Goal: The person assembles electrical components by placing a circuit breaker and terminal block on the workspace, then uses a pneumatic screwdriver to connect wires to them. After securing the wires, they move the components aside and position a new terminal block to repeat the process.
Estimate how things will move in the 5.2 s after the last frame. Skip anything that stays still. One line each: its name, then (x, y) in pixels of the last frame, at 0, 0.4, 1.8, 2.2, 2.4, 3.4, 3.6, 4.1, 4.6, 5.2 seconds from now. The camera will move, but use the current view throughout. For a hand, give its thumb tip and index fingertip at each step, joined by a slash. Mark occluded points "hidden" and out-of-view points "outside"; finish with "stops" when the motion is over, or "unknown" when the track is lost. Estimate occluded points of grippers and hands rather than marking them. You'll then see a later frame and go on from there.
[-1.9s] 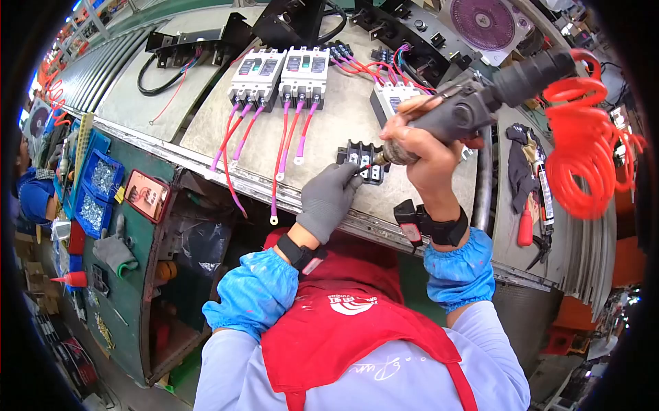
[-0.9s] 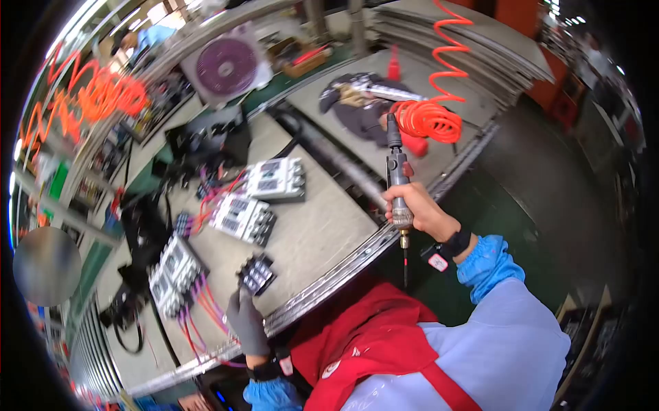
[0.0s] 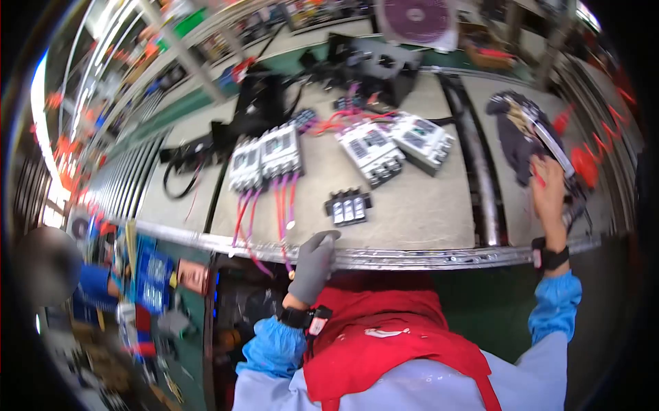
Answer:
white circuit breaker with red wires: (280, 152) (280, 152) (405, 231) (390, 227) (383, 223) (371, 226) (375, 222) (378, 229) (392, 240) (392, 240)
black terminal block: (348, 208) (348, 208) (321, 197) (315, 196) (304, 179) (304, 171) (304, 171) (304, 171) (304, 171) (300, 167)
left hand: (330, 238)/(340, 238) (252, 242)/(261, 238) (306, 212)/(307, 196) (319, 218)/(293, 199) (317, 188)/(293, 190) (322, 176)/(325, 180) (320, 174)/(323, 179) (337, 188)/(342, 191) (327, 172)/(331, 174) (287, 145)/(295, 145)
right hand: (537, 179)/(545, 157) (340, 200)/(306, 184) (336, 157)/(362, 158) (333, 161)/(354, 166) (316, 163)/(340, 166) (333, 170)/(334, 176) (337, 172)/(340, 172) (363, 243)/(370, 192) (325, 151)/(326, 154) (305, 159)/(302, 161)

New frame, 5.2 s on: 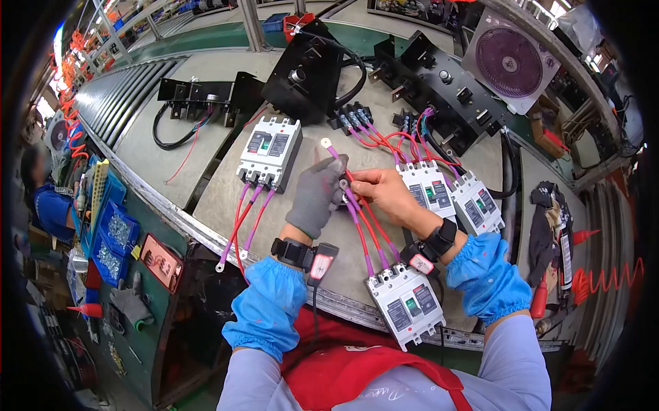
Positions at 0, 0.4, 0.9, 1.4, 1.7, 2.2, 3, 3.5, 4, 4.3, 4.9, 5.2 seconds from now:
grey pneumatic screwdriver: (555, 320) (555, 320) (555, 320) (555, 320) (555, 320) (555, 320) (555, 320) (556, 319) (588, 344) (530, 361) (406, 364) (434, 307)
left hand: (341, 160)/(348, 161) (348, 158)/(353, 159) (355, 156)/(354, 159) (328, 184)/(328, 192) (319, 227)/(311, 234) (331, 228)/(323, 237) (335, 218)/(321, 229) (339, 230)/(331, 242) (396, 280)/(400, 290) (501, 356)/(489, 334) (412, 399)/(410, 372) (400, 397)/(396, 367)
right hand: (353, 185)/(346, 182) (358, 187)/(364, 173) (360, 235)/(362, 197) (364, 241)/(358, 225) (369, 225)/(373, 213) (367, 226)/(373, 220) (491, 261)/(499, 239) (545, 314)/(555, 324) (584, 355)/(582, 345) (497, 389)/(496, 349) (371, 379)/(370, 370) (378, 348)/(383, 337)

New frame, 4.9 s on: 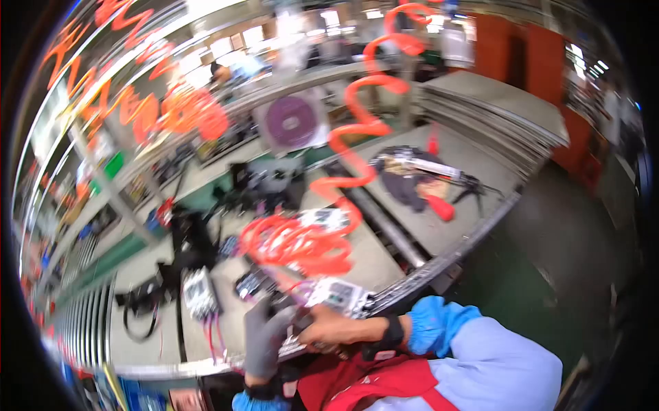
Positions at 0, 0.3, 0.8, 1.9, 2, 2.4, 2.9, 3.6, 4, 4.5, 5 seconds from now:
grey pneumatic screwdriver: (293, 306) (273, 284) (258, 302) (243, 314) (246, 309) (264, 279) (242, 287) (207, 234) (201, 239) (199, 243) (182, 256)
left hand: (292, 310)/(294, 306) (289, 315)/(288, 311) (248, 334)/(252, 322) (254, 320)/(267, 318) (253, 319)/(267, 318) (248, 319)/(263, 317) (248, 314)/(265, 319) (252, 297)/(250, 308) (253, 299)/(249, 303) (253, 299)/(248, 303) (248, 301)/(244, 305)
right hand: (305, 337)/(306, 336) (311, 327)/(306, 320) (276, 306)/(271, 297) (257, 291)/(244, 279) (262, 288)/(247, 274) (271, 264)/(258, 246) (258, 278)/(249, 271) (216, 239)/(211, 230) (209, 252)/(205, 246) (208, 261)/(204, 253) (193, 275)/(190, 269)

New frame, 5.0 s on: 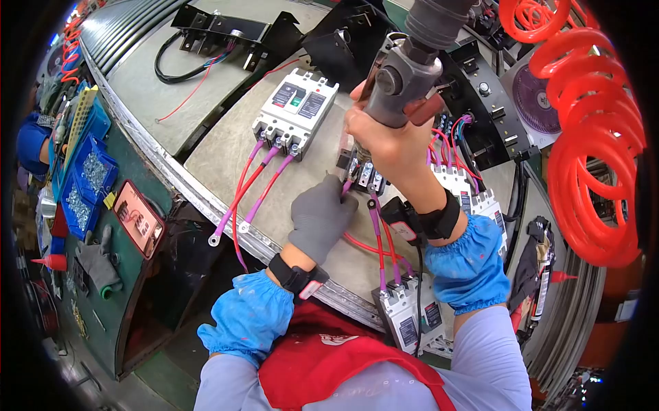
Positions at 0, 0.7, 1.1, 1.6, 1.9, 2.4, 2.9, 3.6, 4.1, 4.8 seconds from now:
grey pneumatic screwdriver: (398, 84) (426, 91) (416, 84) (413, 90) (413, 88) (496, 109) (561, 264) (559, 283) (550, 277) (550, 211)
left hand: (348, 199)/(336, 194) (355, 199)/(342, 197) (353, 198)/(341, 198) (352, 198)/(341, 198) (352, 197)/(342, 196) (344, 195)/(332, 188) (366, 223)/(371, 220) (375, 229)/(394, 240) (371, 218)/(393, 236) (386, 213)/(368, 216)
right hand: (350, 115)/(356, 99) (378, 109)/(384, 99) (370, 105)/(374, 102) (365, 112)/(373, 109) (364, 113)/(370, 103) (428, 113)/(432, 101) (538, 253)/(540, 207) (538, 277)/(543, 229) (526, 270)/(537, 225) (519, 191)/(524, 160)

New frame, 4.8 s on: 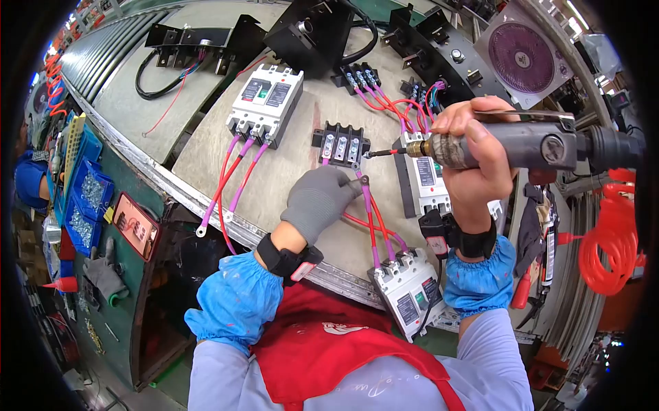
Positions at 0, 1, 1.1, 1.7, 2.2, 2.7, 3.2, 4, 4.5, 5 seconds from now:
grey pneumatic screwdriver: (520, 146) (474, 140) (475, 137) (477, 154) (472, 158) (466, 160) (453, 165) (438, 129) (428, 132) (420, 110)
black terminal block: (341, 146) (341, 146) (341, 146) (343, 156) (347, 163) stops
left hand: (361, 185)/(346, 191) (371, 185)/(355, 185) (360, 177)/(348, 179) (323, 139)/(312, 142) (325, 152)/(312, 152) (324, 152)/(310, 150) (324, 152)/(311, 152) (360, 203)/(319, 159) stops
right hand: (476, 129)/(477, 97) (412, 142)/(414, 109) (414, 139)/(417, 107) (421, 152)/(427, 118) (415, 158)/(422, 122) (403, 156)/(411, 125) (385, 162)/(397, 131) (374, 140)/(384, 116) (367, 144)/(374, 118) (364, 131)/(368, 110)

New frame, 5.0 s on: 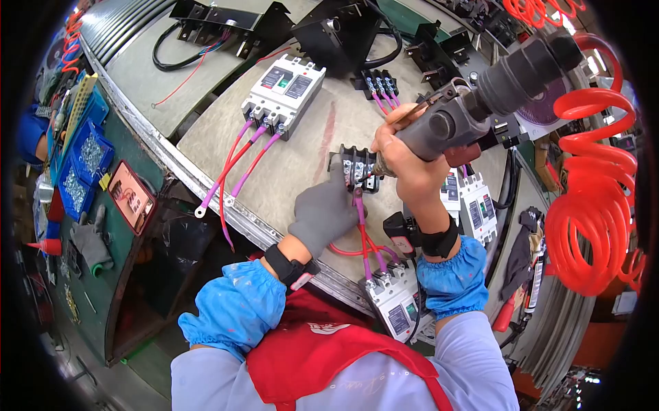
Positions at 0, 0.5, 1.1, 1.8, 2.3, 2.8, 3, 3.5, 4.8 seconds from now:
grey pneumatic screwdriver: (443, 125) (435, 116) (434, 116) (557, 232) (560, 299) (558, 295) (560, 278) (534, 224) (510, 196)
black terminal block: (356, 170) (360, 169) (362, 170) (373, 175) stops
left hand: (360, 204)/(333, 156) (360, 207)/(336, 156) (364, 207)/(339, 159) (333, 196)/(343, 191) (365, 227)/(381, 219) (363, 233)/(379, 225) (348, 212)/(344, 205) (379, 226)/(367, 224) (394, 221)/(378, 217)
right hand: (386, 136)/(392, 117) (377, 135)/(386, 128) (382, 137)/(388, 117) (513, 212)/(521, 180) (535, 297)/(550, 234) (535, 291)/(543, 233) (534, 269)/(546, 221) (486, 197)/(501, 176) (461, 178)/(472, 155)

